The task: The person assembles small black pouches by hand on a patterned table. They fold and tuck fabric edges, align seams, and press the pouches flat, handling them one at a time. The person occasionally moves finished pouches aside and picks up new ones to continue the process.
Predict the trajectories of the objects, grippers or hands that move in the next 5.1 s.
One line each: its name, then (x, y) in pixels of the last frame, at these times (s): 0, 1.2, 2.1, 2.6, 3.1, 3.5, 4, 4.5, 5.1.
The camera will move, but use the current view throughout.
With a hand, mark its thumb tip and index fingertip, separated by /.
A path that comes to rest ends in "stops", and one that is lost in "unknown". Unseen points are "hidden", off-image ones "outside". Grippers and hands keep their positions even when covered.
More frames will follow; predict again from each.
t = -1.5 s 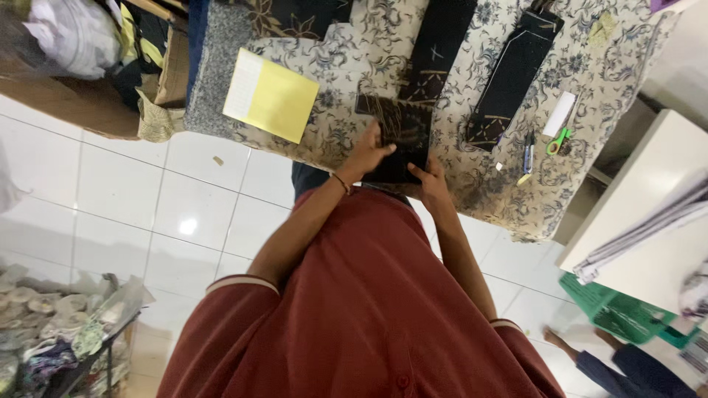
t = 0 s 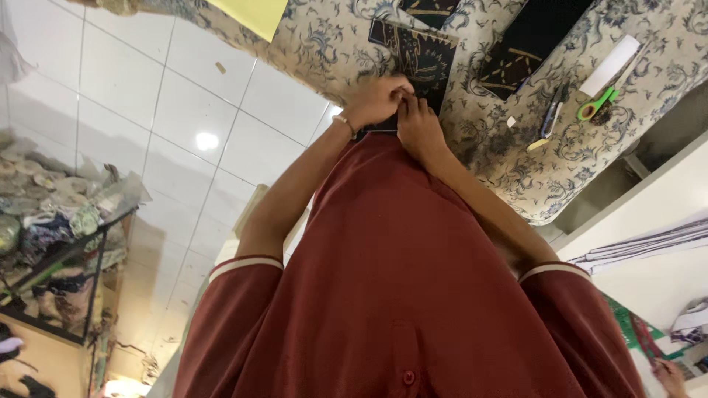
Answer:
left hand: (397, 96)/(408, 94) (410, 105)/(417, 88) (402, 91)/(402, 71) (397, 106)/(403, 84) (409, 112)/(411, 68) (403, 102)/(403, 76) (402, 89)/(390, 60) (400, 93)/(374, 54) (401, 93)/(410, 89)
right hand: (405, 120)/(407, 104) (421, 103)/(422, 101) (411, 122)/(410, 113) (416, 119)/(421, 113) (419, 108)/(418, 104) (421, 101)/(423, 100) (414, 130)/(423, 119) (415, 106)/(421, 93) (404, 129)/(408, 117)

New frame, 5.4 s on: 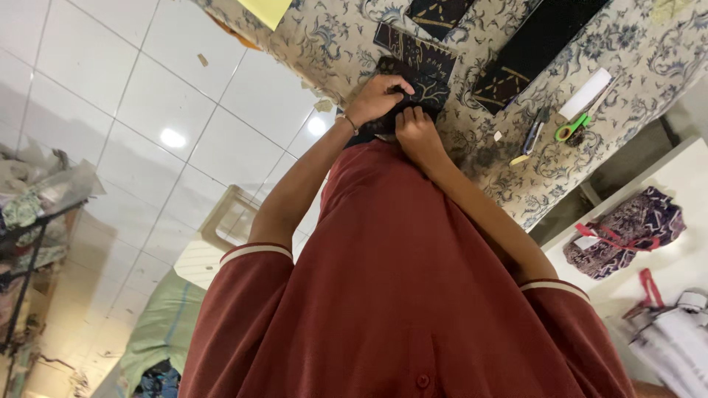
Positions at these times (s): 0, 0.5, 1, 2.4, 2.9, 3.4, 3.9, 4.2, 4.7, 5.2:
left hand: (400, 96)/(410, 93) (396, 110)/(412, 100) (399, 86)/(388, 58) (403, 88)/(386, 61) (405, 98)/(375, 54) (394, 86)/(387, 68) (396, 93)/(397, 88) (392, 93)/(393, 84) (397, 92)/(408, 91) (401, 91)/(410, 94)
right hand: (405, 127)/(405, 122) (419, 107)/(421, 105) (404, 127)/(408, 117) (422, 115)/(430, 105) (419, 92)/(428, 86) (421, 83)/(427, 79) (419, 79)/(429, 79) (418, 76)/(430, 80) (396, 135)/(401, 117) (394, 132)/(396, 121)

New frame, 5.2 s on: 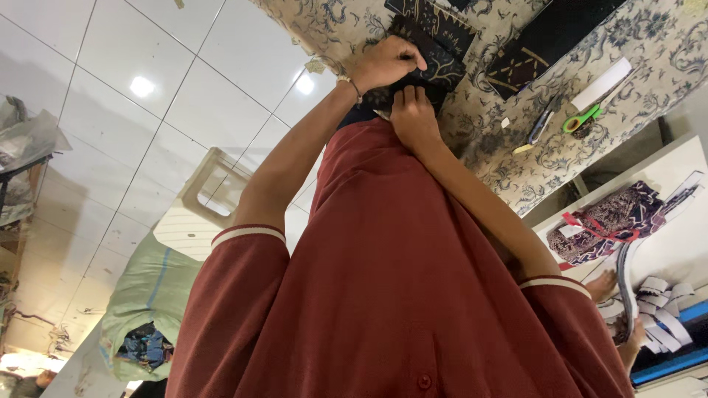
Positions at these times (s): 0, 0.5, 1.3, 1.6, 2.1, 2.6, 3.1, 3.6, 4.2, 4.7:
left hand: (412, 64)/(421, 69) (408, 67)/(420, 72) (412, 52)/(392, 11) (408, 54)/(407, 15) (401, 70)/(416, 70) (408, 71)/(415, 74) (416, 79)/(410, 75) (413, 52)/(399, 19) (403, 50)/(409, 56) (416, 80)/(414, 58)
right hand: (398, 109)/(403, 97) (417, 101)/(414, 98) (403, 107)/(411, 93) (405, 104)/(405, 95) (423, 93)/(420, 86) (431, 91)/(423, 84) (434, 85)/(427, 81) (399, 104)/(404, 88) (415, 93)/(417, 86) (423, 71)/(422, 65)

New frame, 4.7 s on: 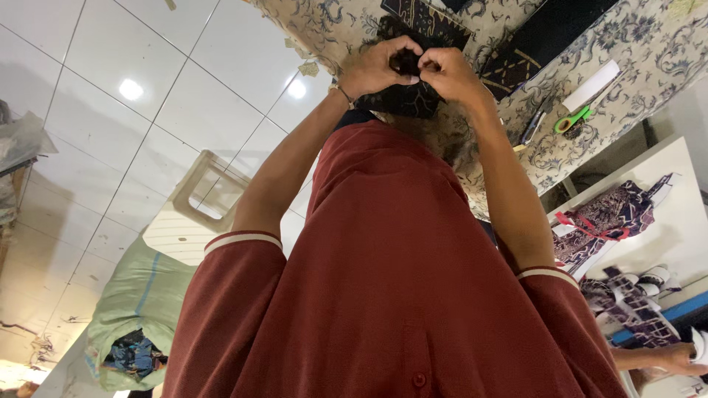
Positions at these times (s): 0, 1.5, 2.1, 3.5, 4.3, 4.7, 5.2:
stack of black gold-patterned fabric pouch pieces: (407, 80) (410, 82) (421, 68) (415, 66) (404, 70) (407, 75) (410, 74)
left hand: (416, 82)/(414, 61) (400, 78)/(423, 46) (409, 53)/(394, 7) (410, 57)/(390, 20) (400, 52)/(388, 15) (407, 76)/(403, 57) (414, 72)/(397, 67)
right hand: (422, 74)/(420, 68) (420, 79)/(425, 76) (404, 106)/(413, 92) (400, 102)/(405, 91) (413, 81)/(415, 75) (420, 70)/(419, 68) (425, 56)/(421, 54)

